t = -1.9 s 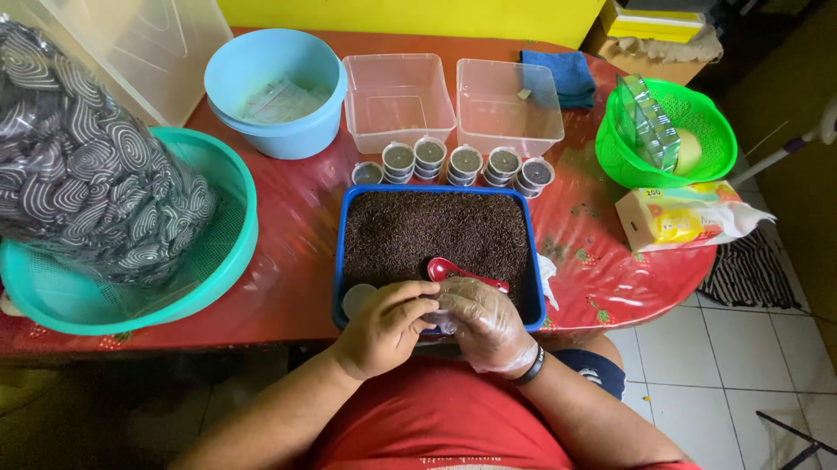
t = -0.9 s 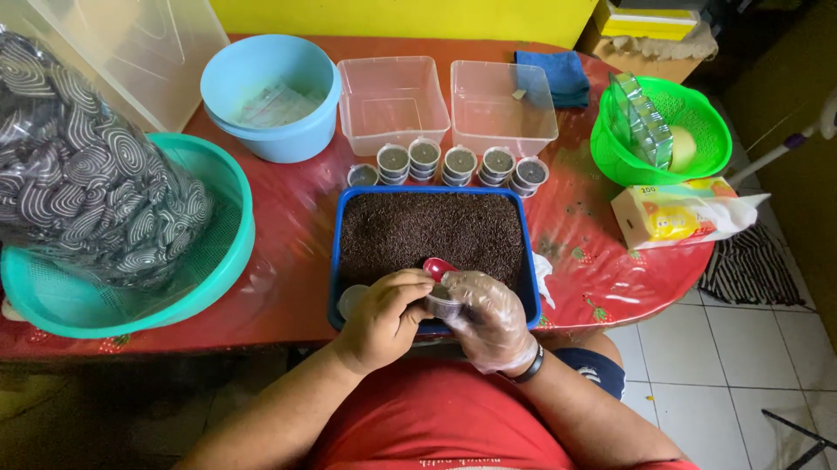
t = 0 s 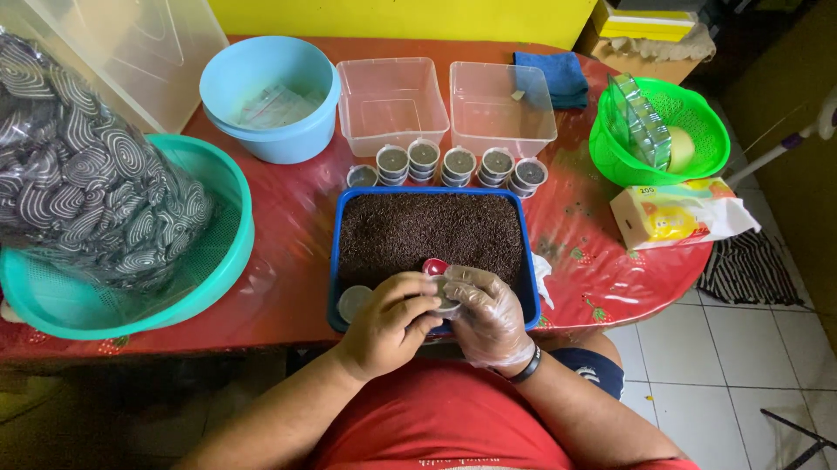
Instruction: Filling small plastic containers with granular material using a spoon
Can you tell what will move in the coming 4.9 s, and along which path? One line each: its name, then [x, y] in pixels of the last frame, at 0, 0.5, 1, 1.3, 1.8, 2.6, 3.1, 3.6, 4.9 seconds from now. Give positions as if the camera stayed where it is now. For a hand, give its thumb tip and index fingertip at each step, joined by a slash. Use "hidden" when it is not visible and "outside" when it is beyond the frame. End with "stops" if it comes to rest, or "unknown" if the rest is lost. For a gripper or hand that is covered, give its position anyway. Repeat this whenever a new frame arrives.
small lidded plastic cup of dark granules: [443, 302] [439, 306] [350, 199] [356, 167] stops
empty clear plastic cup with hinged lid: [354, 304] [354, 304] [354, 304] [354, 304] [354, 304] [354, 304] [354, 304] [362, 307] [432, 250]
left hand: [442, 317]/[440, 302] [437, 319]/[432, 299] [351, 214]/[346, 200] [355, 178]/[356, 162] [360, 182]/[365, 176] [350, 248]/[349, 212] [357, 306]/[356, 274] [362, 318]/[361, 281] [434, 267]/[430, 239]
right hand: [444, 303]/[447, 287] [453, 307]/[449, 287] [457, 306]/[453, 281] [456, 305]/[452, 282] [457, 306]/[450, 282] [460, 307]/[452, 282] [472, 298]/[466, 277] [464, 302]/[460, 287] [461, 250]/[450, 241]

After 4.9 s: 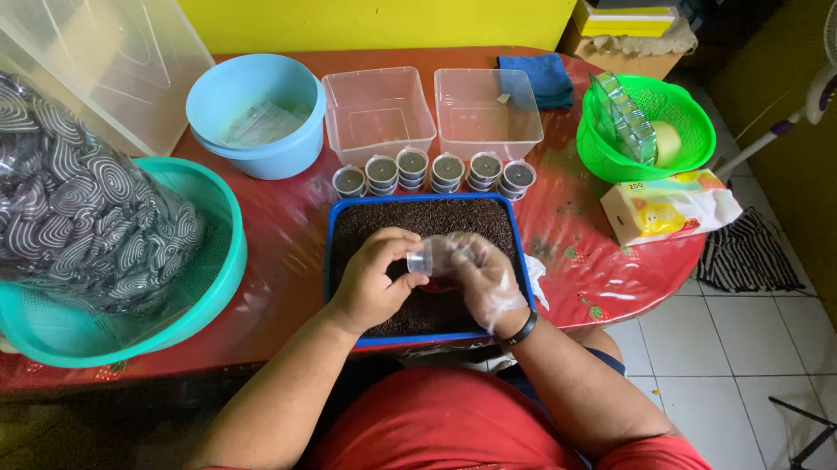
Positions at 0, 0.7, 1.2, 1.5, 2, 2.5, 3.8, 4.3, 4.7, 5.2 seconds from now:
empty clear plastic cup with hinged lid: [422, 257] [392, 235] [399, 238] [402, 243] [408, 253] [401, 256] [397, 257] [395, 253] [394, 258] [385, 246]
crumpled white tissue: [535, 277] [533, 275] [532, 274] [570, 244] [425, 244] [418, 274] [403, 291] [412, 276] [405, 289] [494, 267]
left hand: [426, 274]/[419, 247] [400, 248]/[388, 216] [406, 255]/[394, 221] [411, 262]/[395, 224] [420, 268]/[410, 230] [415, 269]/[410, 228] [404, 275]/[403, 230] [404, 273]/[403, 228] [404, 282]/[405, 235] [374, 261]/[388, 224]
right hand: [452, 255]/[441, 246] [526, 248]/[518, 235] [529, 275]/[526, 263] [572, 243]/[578, 236] [428, 248]/[412, 243] [415, 267]/[412, 266] [418, 274]/[409, 263] [411, 276]/[402, 271] [422, 271]/[402, 279] [494, 258]/[476, 237]

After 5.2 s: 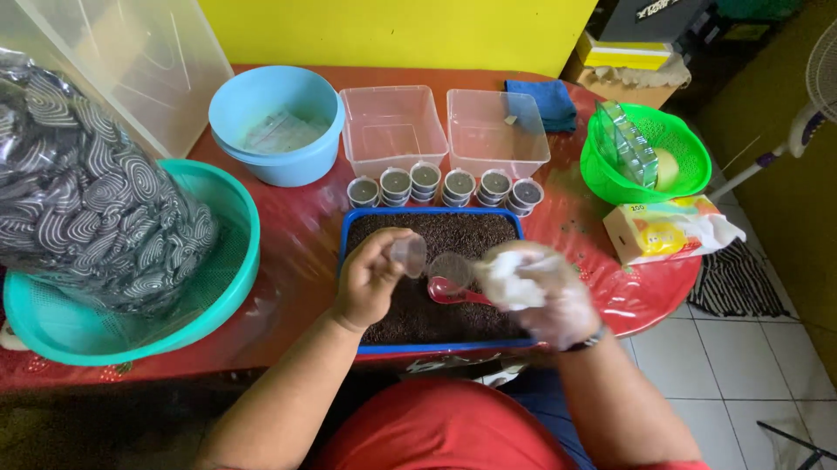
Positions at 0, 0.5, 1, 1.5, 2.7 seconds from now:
empty clear plastic cup with hinged lid: [409, 255] [406, 245] [420, 199] [407, 209] [383, 192]
red soup spoon: [454, 292] [454, 292] [468, 281] [453, 265] [445, 215]
crumpled white tissue: [510, 279] [537, 275] hidden hidden hidden
left hand: [396, 269]/[409, 233] [393, 254]/[401, 223] [428, 220]/[426, 176] [414, 229]/[405, 193] [392, 208]/[385, 175]
right hand: [508, 271]/[490, 250] [532, 276]/[528, 269] [496, 308]/[492, 294] [485, 293]/[489, 290] [469, 251]/[459, 246]

